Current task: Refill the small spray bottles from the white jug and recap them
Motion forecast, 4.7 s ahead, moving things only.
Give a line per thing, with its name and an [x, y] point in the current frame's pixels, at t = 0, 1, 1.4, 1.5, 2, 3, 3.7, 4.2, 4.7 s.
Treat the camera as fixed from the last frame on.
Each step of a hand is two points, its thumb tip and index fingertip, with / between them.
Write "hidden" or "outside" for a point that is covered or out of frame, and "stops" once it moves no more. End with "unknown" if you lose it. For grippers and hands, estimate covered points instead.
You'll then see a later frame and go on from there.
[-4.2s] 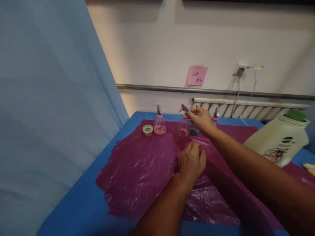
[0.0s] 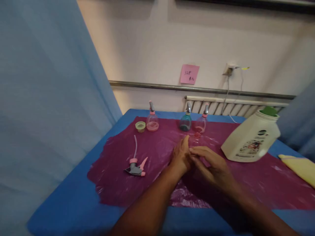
clear pink spray bottle: [196, 142] [185, 142] [183, 140] [184, 139] [185, 140] [187, 142] [177, 135] [186, 141] [186, 144]
white jug with green spout: [252, 138] [243, 138] [241, 138] [241, 137] [240, 138] [241, 141] [246, 137] hidden hidden
left hand: [200, 154]/[190, 136] [190, 147]/[179, 133] [189, 145]/[178, 132] [190, 144]/[179, 131] [191, 144]/[179, 132] [192, 149]/[183, 134] [185, 137]/[176, 132] [191, 149]/[181, 131] [189, 150]/[182, 133]
right hand: [195, 160]/[189, 154] [261, 138]/[257, 134] [259, 136]/[253, 135] [258, 136]/[252, 135] [253, 141]/[249, 140] [255, 144]/[252, 144] [259, 145]/[257, 143] unknown

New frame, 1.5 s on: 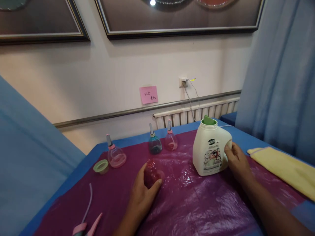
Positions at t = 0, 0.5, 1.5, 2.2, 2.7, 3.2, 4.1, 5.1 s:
clear pink spray bottle: [153, 173] [153, 174] [156, 176] [140, 173] [152, 176] [153, 180] [154, 177] [157, 177]
white jug with green spout: [211, 149] [212, 149] [212, 153] [217, 147] hidden hidden [213, 152] [203, 158]
left hand: [159, 178]/[147, 163] [159, 179]/[148, 164] [162, 184]/[151, 165] [148, 174]/[141, 168] [158, 186]/[146, 165] [157, 187]/[148, 166] [156, 187]/[148, 168] [160, 189]/[152, 168]
right hand: [224, 144]/[221, 142] [223, 150]/[222, 148] [226, 153]/[225, 151] [230, 152]/[230, 148] unknown

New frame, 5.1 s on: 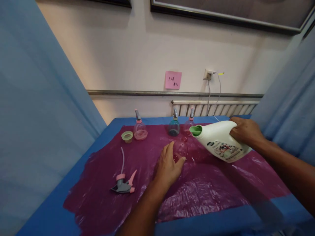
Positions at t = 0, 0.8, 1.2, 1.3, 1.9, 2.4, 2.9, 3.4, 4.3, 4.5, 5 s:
white jug with green spout: [224, 140] [228, 139] [229, 137] [229, 136] [229, 135] [230, 134] stops
right hand: [230, 127]/[229, 127] [229, 123]/[231, 125] [233, 123]/[231, 122] [232, 122]/[231, 122] [231, 121]/[232, 120] stops

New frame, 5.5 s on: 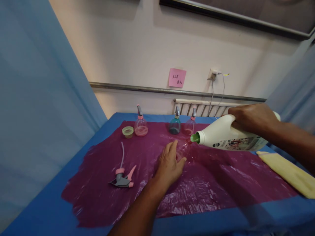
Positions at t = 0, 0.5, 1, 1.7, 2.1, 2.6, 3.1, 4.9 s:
white jug with green spout: [232, 134] [232, 133] [232, 133] [232, 132] [232, 132] [232, 132] [226, 139] [233, 135]
right hand: [233, 119]/[234, 119] [233, 119]/[234, 119] [233, 119]/[233, 118] [233, 118]/[233, 118] [232, 118]/[232, 117] [232, 118]/[232, 117] [231, 125]/[230, 125] [153, 188]/[143, 188]

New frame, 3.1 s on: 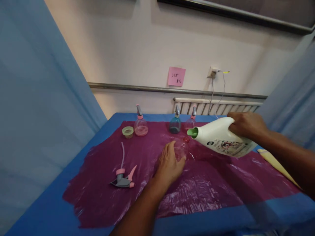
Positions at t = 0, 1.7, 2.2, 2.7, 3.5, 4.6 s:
grey and pink spray head with tube: [123, 181] [123, 181] [124, 187] [183, 114] [186, 129] [184, 135]
white jug with green spout: [226, 138] [234, 134] stops
right hand: [232, 123]/[231, 123] [153, 188]/[143, 189] [119, 182]/[120, 182] [176, 121]/[177, 112] [181, 132]/[182, 130] [182, 141]/[178, 137]

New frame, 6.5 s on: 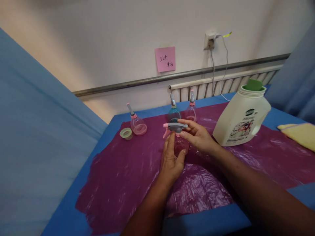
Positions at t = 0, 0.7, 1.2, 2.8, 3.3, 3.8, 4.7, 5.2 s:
clear pink spray bottle: [181, 146] [183, 144] [181, 143] [184, 145] [183, 142] [182, 139] [163, 119] [169, 116]
grey and pink spray head with tube: [175, 127] [182, 123] [181, 122] [187, 121] [189, 121] [173, 120] [154, 104] [161, 102]
left hand: [183, 151]/[174, 131] [181, 150]/[172, 132] [181, 149]/[170, 132] [178, 152]/[170, 137] unknown
right hand: [178, 134]/[177, 122] [178, 135]/[175, 122] [173, 137]/[175, 125] [171, 136]/[171, 130] [172, 136]/[172, 130] [185, 131]/[181, 124] [176, 139]/[172, 140] [179, 135]/[175, 136]

